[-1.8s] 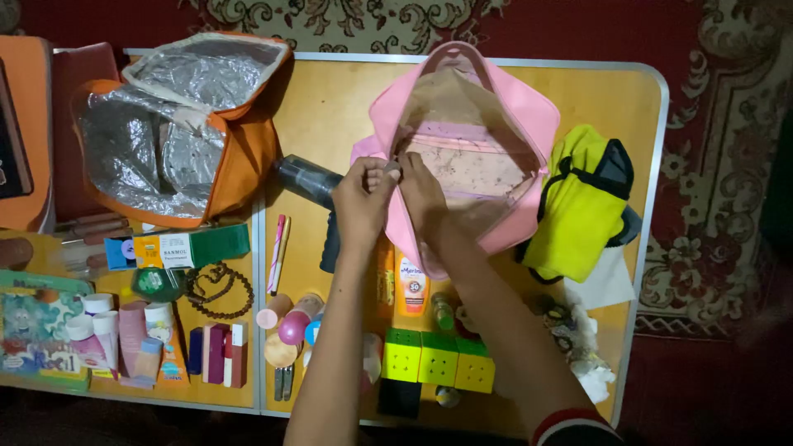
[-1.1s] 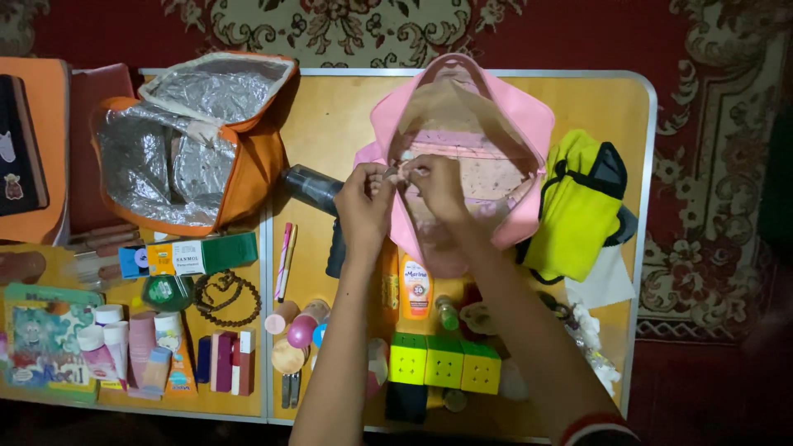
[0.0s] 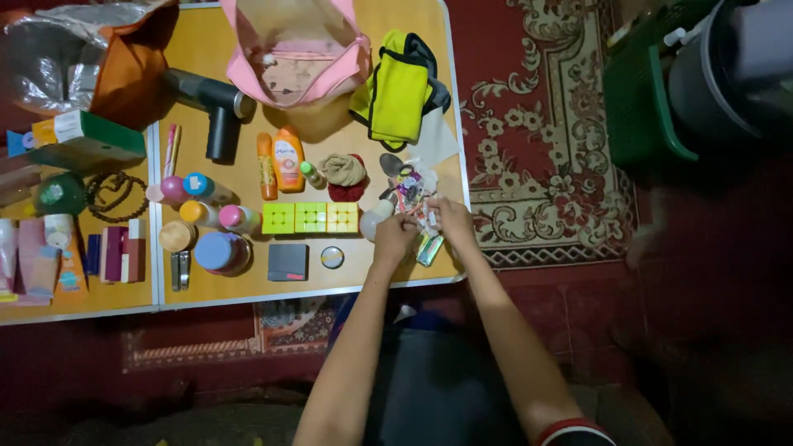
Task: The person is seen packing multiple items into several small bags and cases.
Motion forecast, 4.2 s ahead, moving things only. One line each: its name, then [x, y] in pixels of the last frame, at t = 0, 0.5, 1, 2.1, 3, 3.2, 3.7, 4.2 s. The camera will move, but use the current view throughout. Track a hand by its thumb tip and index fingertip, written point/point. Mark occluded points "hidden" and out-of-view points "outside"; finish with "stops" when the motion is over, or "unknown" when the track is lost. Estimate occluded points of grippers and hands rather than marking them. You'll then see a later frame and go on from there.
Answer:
left hand: [416, 229]/[414, 224] [404, 218]/[399, 201] [413, 229]/[395, 203] [403, 197]/[395, 186] [306, 227]/[309, 206] [308, 225]/[309, 212] [333, 176]/[325, 164] [328, 157]/[326, 150]
right hand: [443, 197]/[428, 202] [427, 217]/[430, 209] [429, 219]/[430, 210] [410, 195]/[411, 192] [343, 249]/[335, 205] [345, 245]/[337, 206] [354, 173]/[387, 164] [366, 163]/[364, 161]

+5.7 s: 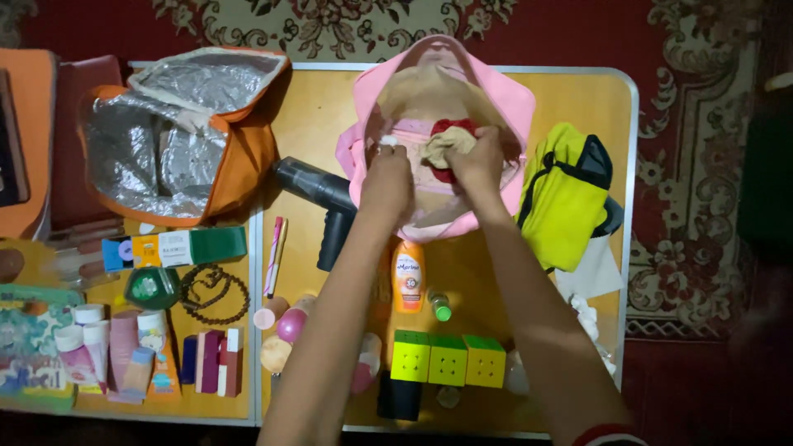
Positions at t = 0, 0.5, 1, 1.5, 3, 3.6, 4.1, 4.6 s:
beige and red scrunchies: [451, 146] [455, 150] [454, 177] [451, 171] [453, 167] [398, 142] [395, 133] [378, 140]
left hand: [400, 176]/[401, 155] [405, 163]/[397, 145] [427, 183]/[426, 176] [533, 305]/[524, 281] [444, 218]/[424, 182] [390, 125]/[383, 116] [400, 148]/[383, 117] [434, 301]/[428, 282]
right hand: [448, 150]/[479, 130] [442, 165]/[486, 124] [447, 189]/[474, 151] [544, 314]/[540, 294] [449, 159]/[487, 139] [419, 133]/[421, 138] [417, 141]/[424, 123] [458, 301]/[466, 281]

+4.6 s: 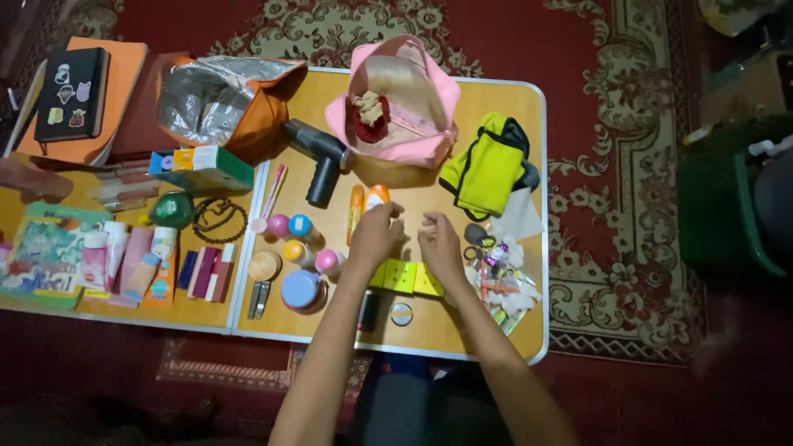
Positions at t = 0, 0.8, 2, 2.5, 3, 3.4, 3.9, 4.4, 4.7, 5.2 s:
small clear bottle with green cap: [405, 226] [404, 219] [388, 121] [401, 118] stops
slim orange tube: [356, 211] [356, 211] [356, 211] [356, 211] [356, 211] [364, 227] [371, 202] [385, 118] [416, 140] [417, 114]
orange lotion bottle: [377, 198] [377, 198] [377, 198] [377, 198] [377, 198] [384, 227] [386, 201] [428, 105] [429, 143] [430, 129]
left hand: [403, 220]/[400, 209] [402, 221]/[392, 207] [401, 152]/[395, 146] [401, 214]/[398, 206] [384, 243]/[371, 236] [369, 237]/[348, 228] [372, 207]/[364, 207] [385, 127]/[382, 126] [410, 153]/[409, 150] [407, 134]/[409, 132]
right hand: [423, 230]/[430, 215] [402, 230]/[405, 212] [401, 133]/[405, 120] [429, 229]/[425, 214] [415, 256]/[422, 243] [382, 242]/[406, 232] [402, 222]/[402, 215] [441, 131]/[442, 131] [436, 154]/[444, 149] [448, 152]/[446, 152]

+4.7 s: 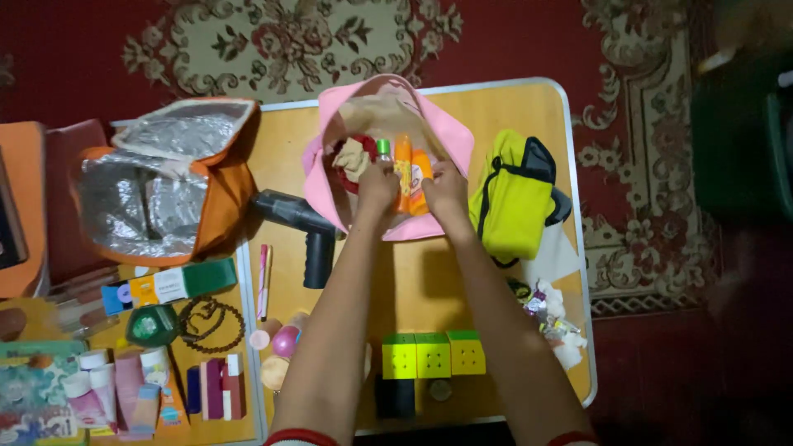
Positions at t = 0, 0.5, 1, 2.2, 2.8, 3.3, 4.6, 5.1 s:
slim orange tube: [403, 171] [401, 150] [391, 179] [391, 179] [391, 179] hidden hidden hidden
orange lotion bottle: [420, 180] [420, 167] [411, 194] stops
baby bottle with yellow cap: hidden hidden hidden [323, 356] [374, 261] [384, 176] [376, 183] [376, 183]
baby bottle with pink cap: [350, 361] [350, 361] [350, 361] [360, 340] [416, 244] [412, 181] [405, 166] [405, 166]
left hand: [397, 178]/[394, 172] [391, 164]/[392, 160] [391, 209]/[389, 197] [333, 335]/[331, 315] [389, 236]/[375, 202] [395, 149]/[381, 138] [302, 277]/[296, 261] [305, 329]/[291, 300]
right hand: [426, 178]/[433, 169] [440, 175]/[437, 173] [412, 220]/[405, 209] [372, 336]/[366, 313] [417, 227]/[434, 195] [419, 158]/[435, 151] [331, 265]/[345, 219] [314, 318]/[322, 281]

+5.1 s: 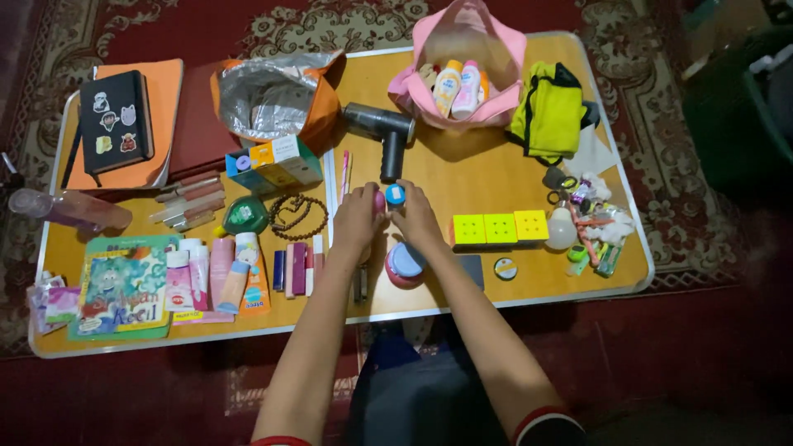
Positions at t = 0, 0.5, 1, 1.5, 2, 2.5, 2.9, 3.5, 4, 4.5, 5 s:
roll-on with round pink cap: [378, 202] [377, 190] [436, 121] [477, 104] [495, 96] [503, 116] [502, 103] [501, 86] stops
white spray can with blue cap: [395, 198] [408, 190] [458, 125] [490, 111] [488, 80] stops
round jar with blue lid: [404, 263] [404, 263] [404, 263] [404, 263] [404, 263] [404, 263] [404, 263] [414, 265] [404, 249] [393, 231] [404, 229]
left hand: [384, 218]/[377, 188] [378, 196]/[368, 170] [438, 116]/[415, 89] [474, 105]/[462, 97] [502, 109]/[484, 93] [486, 120]/[487, 114] [470, 122]/[466, 105] [405, 246]/[390, 234] [392, 242]/[389, 246] [392, 228]/[383, 231] [332, 186]/[330, 188]
right hand: [390, 215]/[399, 180] [403, 191]/[416, 175] [461, 113]/[460, 108] [486, 121]/[495, 106] [503, 108]/[502, 99] [506, 117]/[506, 107] [480, 122]/[486, 106] [417, 247]/[435, 227] [407, 241]/[408, 236] [404, 221]/[419, 219] [364, 188]/[376, 177]

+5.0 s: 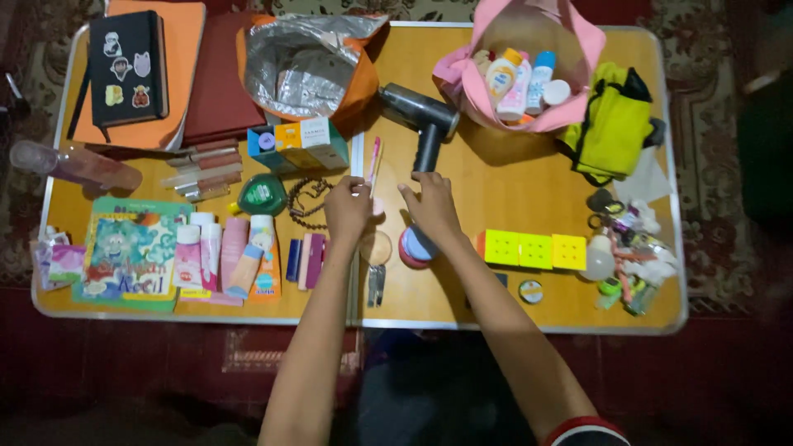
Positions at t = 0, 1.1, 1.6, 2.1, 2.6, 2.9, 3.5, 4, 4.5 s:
pink and cream cosmetic pencils: [374, 165] [456, 98] [546, 85] [527, 71] [589, 89] hidden hidden hidden hidden
dark grey square compact: [493, 287] [493, 287] [493, 287] [493, 287] [493, 287] [529, 285] [556, 244] [564, 118] [543, 41]
left hand: [367, 182]/[363, 182] [447, 120]/[442, 121] [532, 108]/[520, 83] [522, 113]/[509, 86] [541, 230]/[529, 226] [511, 281]/[494, 268] [527, 237]/[518, 215] [531, 133]/[524, 105] [527, 69]/[510, 44]
right hand: [401, 187]/[414, 175] [447, 113]/[446, 110] [529, 102]/[531, 104] [526, 106]/[534, 88] [545, 232]/[540, 230] [543, 273]/[554, 267] [557, 251]/[570, 241] [565, 144]/[573, 126] [532, 81]/[546, 55]

